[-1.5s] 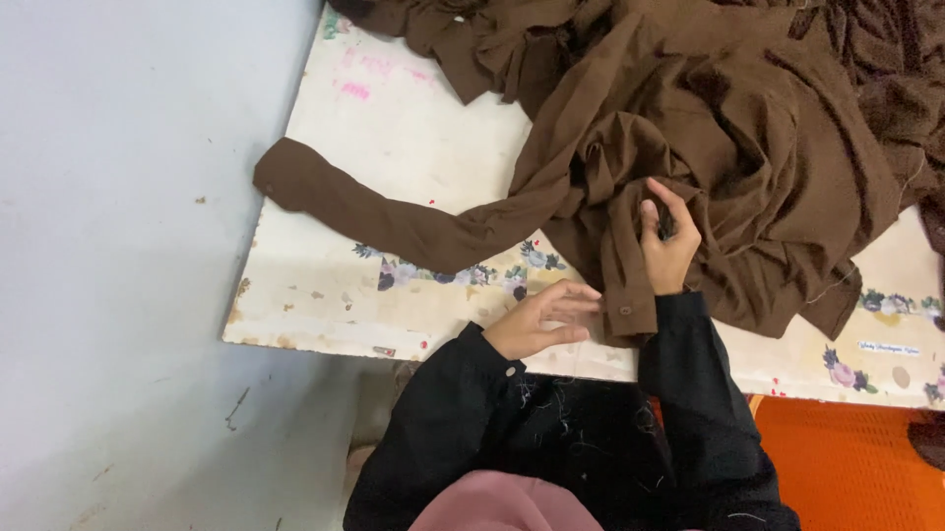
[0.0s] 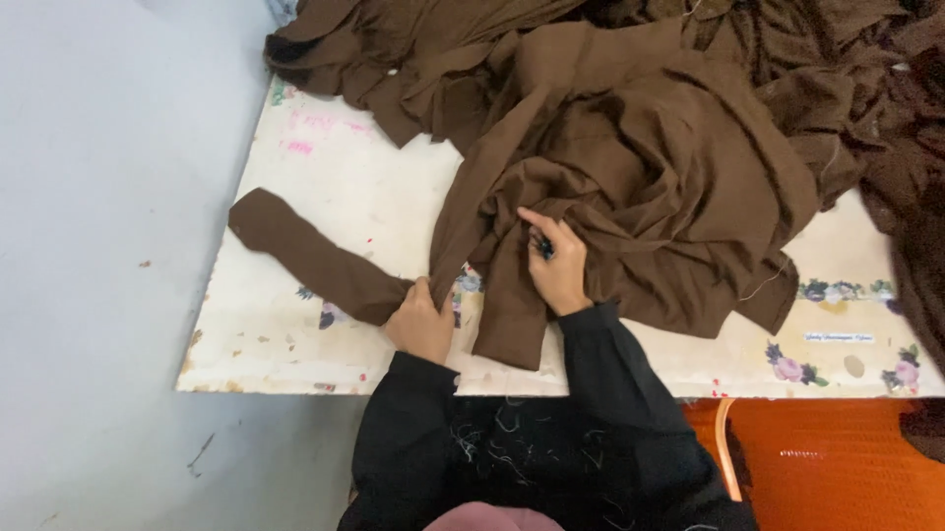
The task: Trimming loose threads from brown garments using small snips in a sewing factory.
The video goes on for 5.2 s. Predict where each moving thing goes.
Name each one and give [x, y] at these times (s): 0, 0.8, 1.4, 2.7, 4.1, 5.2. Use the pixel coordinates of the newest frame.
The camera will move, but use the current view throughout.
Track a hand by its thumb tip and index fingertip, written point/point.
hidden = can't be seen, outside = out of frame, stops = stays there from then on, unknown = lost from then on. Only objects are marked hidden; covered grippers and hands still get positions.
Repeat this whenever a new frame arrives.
brown long-sleeved shirt: [605, 192] [613, 217] [595, 220] [629, 258] [628, 263] [640, 276]
small black thread snips: [542, 245] [823, 305] [677, 111] [704, 351] [804, 331] [797, 279]
left hand: [451, 295]/[427, 286] [335, 283]/[292, 268] [538, 203]/[512, 179] [635, 339]/[613, 279] [574, 309]/[584, 326] [606, 319]/[589, 296]
right hand: [537, 242]/[521, 208] [775, 276]/[764, 256] [655, 97]/[672, 79] [659, 353]/[664, 371] [746, 289]/[758, 269] [741, 262]/[740, 268]

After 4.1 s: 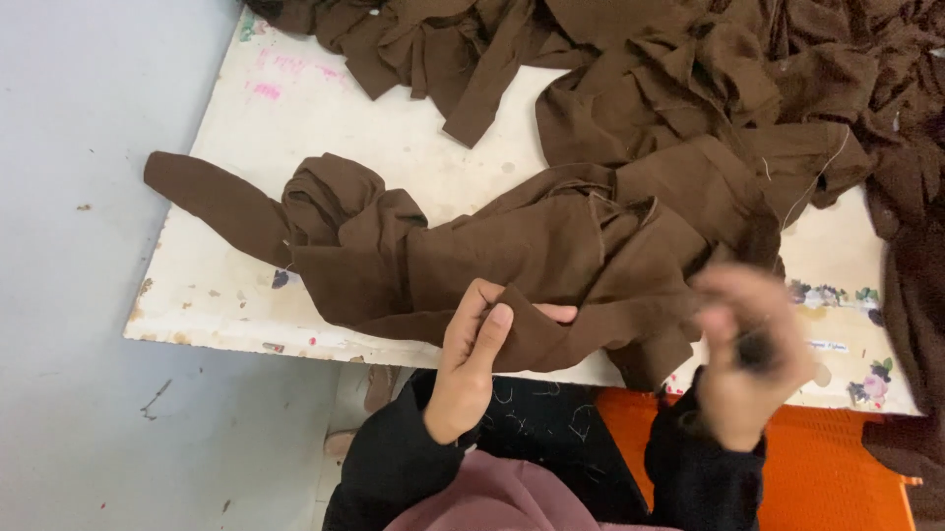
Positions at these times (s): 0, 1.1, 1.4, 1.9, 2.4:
brown long-sleeved shirt: [576, 258] [592, 272] [589, 247] [580, 206] [571, 216]
small black thread snips: [754, 351] [758, 293] [794, 191] [725, 173] [771, 134]
left hand: [506, 306]/[520, 323] [547, 316]/[539, 287] [539, 227]/[579, 213] [555, 95]/[590, 116] [598, 156]/[532, 176]
right hand: [701, 299]/[718, 278] [700, 269]/[701, 273] [744, 150]/[755, 151] [693, 133]/[671, 137] [694, 101]/[698, 88]

